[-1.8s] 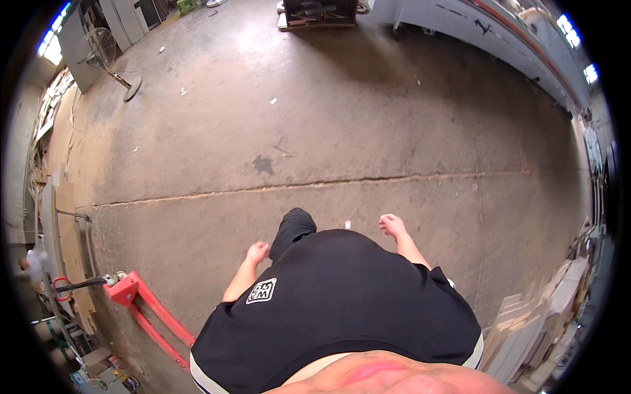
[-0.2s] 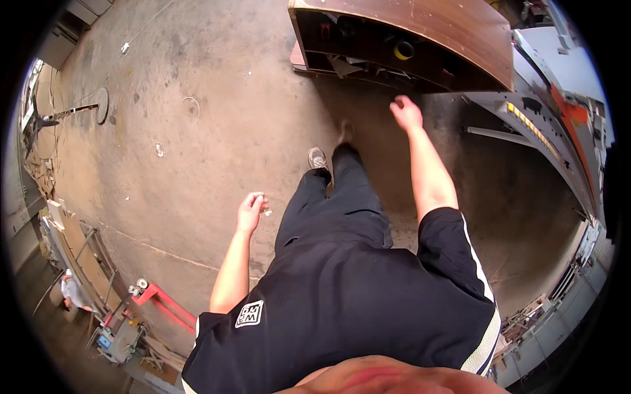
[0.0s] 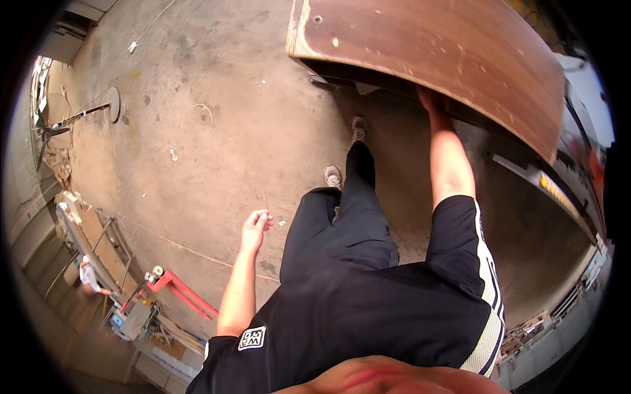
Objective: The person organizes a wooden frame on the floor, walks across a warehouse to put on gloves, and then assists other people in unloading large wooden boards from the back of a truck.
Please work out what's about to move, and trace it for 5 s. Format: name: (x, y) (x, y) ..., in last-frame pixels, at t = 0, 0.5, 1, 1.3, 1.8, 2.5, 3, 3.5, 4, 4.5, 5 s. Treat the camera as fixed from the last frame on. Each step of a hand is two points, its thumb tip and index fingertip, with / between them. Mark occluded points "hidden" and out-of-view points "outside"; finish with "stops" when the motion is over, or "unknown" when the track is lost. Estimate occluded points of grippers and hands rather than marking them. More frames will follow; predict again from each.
pair of blue and black work gloves: hidden hidden hidden outside (109, 23) (61, 61) (79, 74) (83, 65) (78, 72) (81, 57) (78, 60)
pedestal fan with wire cage: (54, 128) (54, 128) (54, 128) (54, 128) (54, 128) (54, 128) (54, 128) (63, 139) (66, 138) (68, 149) (66, 161)
left hand: (264, 215)/(268, 213) (270, 199)/(273, 200) (162, 109)/(167, 109) (134, 95)/(138, 95) (134, 77)/(137, 77) (60, 59)/(59, 63) (77, 76)/(80, 79) (82, 70)/(85, 71) (76, 71)/(80, 71) (80, 60)/(85, 60) (75, 64)/(80, 59)
right hand: (416, 77)/(430, 69) (431, 108)/(443, 106) (298, 35)/(310, 32) (229, 1)/outside (108, 16)/(109, 18) (62, 58)/(62, 60) (56, 96)/(58, 96) (70, 121)/(72, 129) (73, 123)/(74, 129) (75, 129)/(75, 133) (73, 134)/(75, 142)

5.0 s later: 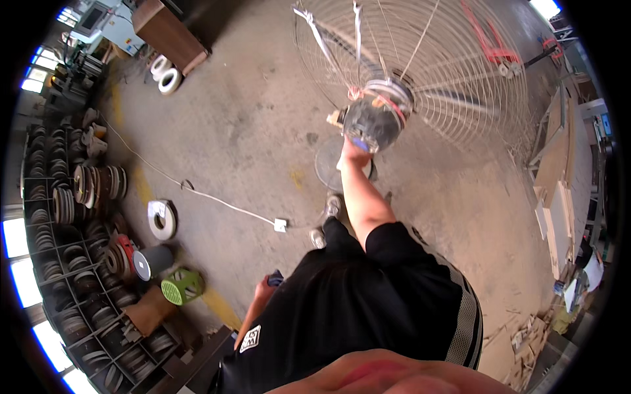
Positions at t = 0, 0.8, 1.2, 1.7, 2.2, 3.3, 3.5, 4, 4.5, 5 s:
pair of blue and black work gloves: (275, 280) (249, 257) (202, 271) (218, 261) (222, 260) (210, 175) (215, 167) (217, 155) (220, 144) (218, 88)
pedestal fan with wire cage: (389, 94) (394, 98) (368, 143) (368, 143) (368, 143) (393, 96) (397, 98) (392, 96) (389, 97) (380, 112)
left hand: (282, 284)/(274, 274) (251, 263)/(248, 256) (205, 268)/(206, 258) (218, 266)/(221, 254) (230, 253)/(232, 247) (212, 176)/(214, 167) (213, 177)/(214, 168) (221, 173)/(222, 163) (219, 150)/(222, 142) (222, 88)/(227, 84)
right hand: (351, 131)/(374, 133) (352, 135)/(374, 137) (320, 217)/(334, 214) (322, 278)/(328, 275) (322, 271)/(326, 268) (352, 140)/(374, 148) (353, 139)/(377, 146) (351, 139)/(376, 143) (354, 148)/(372, 151) (332, 167)/(342, 173)

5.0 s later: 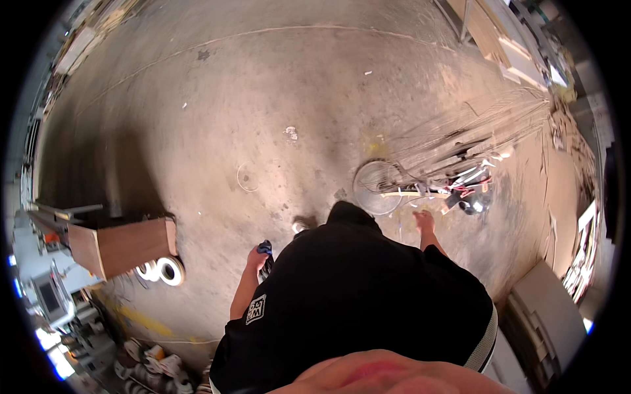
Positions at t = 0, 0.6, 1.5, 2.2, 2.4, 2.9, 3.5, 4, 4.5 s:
pair of blue and black work gloves: (264, 257) (200, 132) outside outside outside outside outside outside outside
left hand: (268, 255)/(265, 246) (202, 136)/(200, 133) outside outside outside outside outside outside outside
right hand: (412, 215)/(418, 210) (297, 144)/(300, 146) outside outside outside outside outside outside outside

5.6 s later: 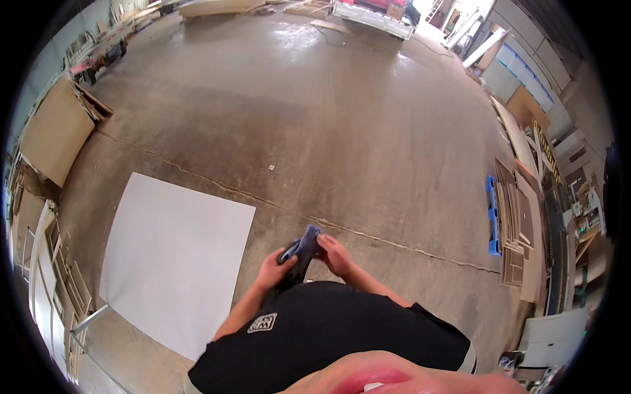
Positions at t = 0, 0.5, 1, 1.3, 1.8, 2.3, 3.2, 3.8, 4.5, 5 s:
pair of blue and black work gloves: (301, 253) (326, 105) (319, 32) (304, 22) (289, 12) (280, 9) outside outside outside outside
left hand: (296, 253)/(296, 250) (316, 101)/(315, 105) (296, 51)/(298, 54) (303, 20)/(306, 23) (286, 13)/(288, 15) (280, 9)/(281, 10) outside outside outside outside
right hand: (321, 231)/(313, 234) (345, 93)/(340, 93) (328, 29)/(327, 28) (310, 24)/(309, 21) (310, 10)/(310, 8) (297, 5)/(295, 4) outside outside outside outside

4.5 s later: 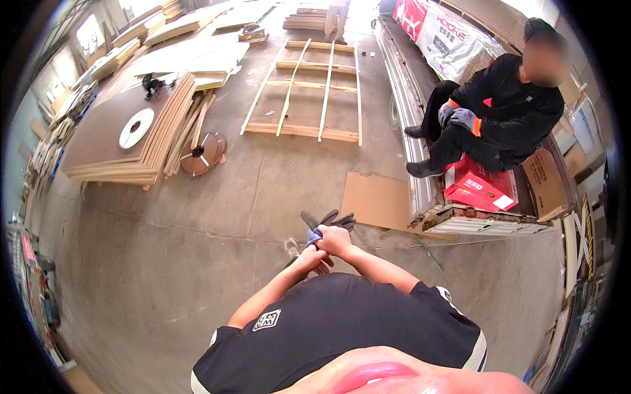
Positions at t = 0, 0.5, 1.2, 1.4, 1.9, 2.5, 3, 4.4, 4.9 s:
pair of blue and black work gloves: (321, 230) (326, 155) (336, 90) (349, 97) (334, 88) (333, 72) hidden (359, 85) (376, 98)
left hand: (326, 256)/(331, 252) (324, 136)/(325, 138) (337, 85)/(343, 89) (354, 73)/(361, 75) (346, 55)/(357, 62) (340, 32)/(345, 28) (348, 34)/(356, 37) (352, 101)/(348, 103) (360, 103)/(358, 104)
right hand: (318, 238)/(323, 235) (326, 168)/(331, 172) (334, 98)/(338, 100) (353, 86)/(355, 91) (335, 76)/(340, 85) (330, 63)/(328, 62) (331, 60)/(328, 60) (373, 81)/(363, 85) (383, 103)/(383, 98)

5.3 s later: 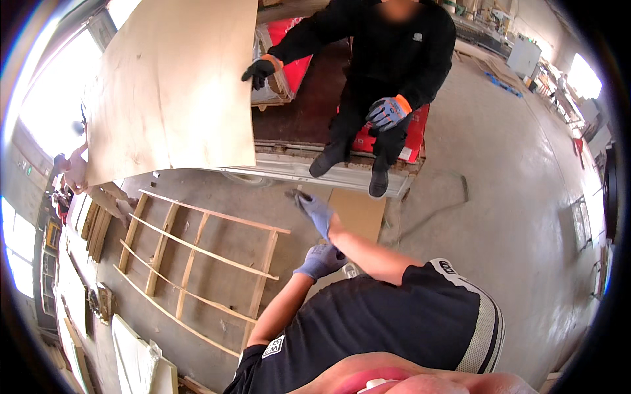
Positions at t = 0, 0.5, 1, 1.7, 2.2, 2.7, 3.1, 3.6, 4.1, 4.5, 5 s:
pair of blue and black work gloves: (314, 209) (294, 219) hidden hidden hidden hidden hidden hidden hidden hidden hidden
large thin plywood sheet: (173, 89) (173, 89) (169, 162) (150, 227) (164, 274) (153, 278) (150, 260) (170, 269) (200, 288) (200, 293) (199, 287)
left hand: (344, 256)/(336, 256) (340, 275)/(333, 270) (278, 247)/(282, 243) (213, 237)/(212, 240) (217, 306)/(225, 301) (191, 296)/(196, 297) (195, 287)/(199, 286) (216, 300)/(218, 300) (231, 316)/(237, 317) (242, 320)/(247, 319) (248, 327)/(252, 325)
right hand: (299, 198)/(297, 194) (267, 213)/(260, 213) (229, 158)/(226, 170) (178, 285)/(184, 293) (217, 303)/(217, 307) (279, 254)/(283, 257) (284, 245)/(287, 249) (310, 244)/(314, 247) (310, 247)/(317, 247) (314, 253)/(321, 252) (291, 252)/(297, 251)

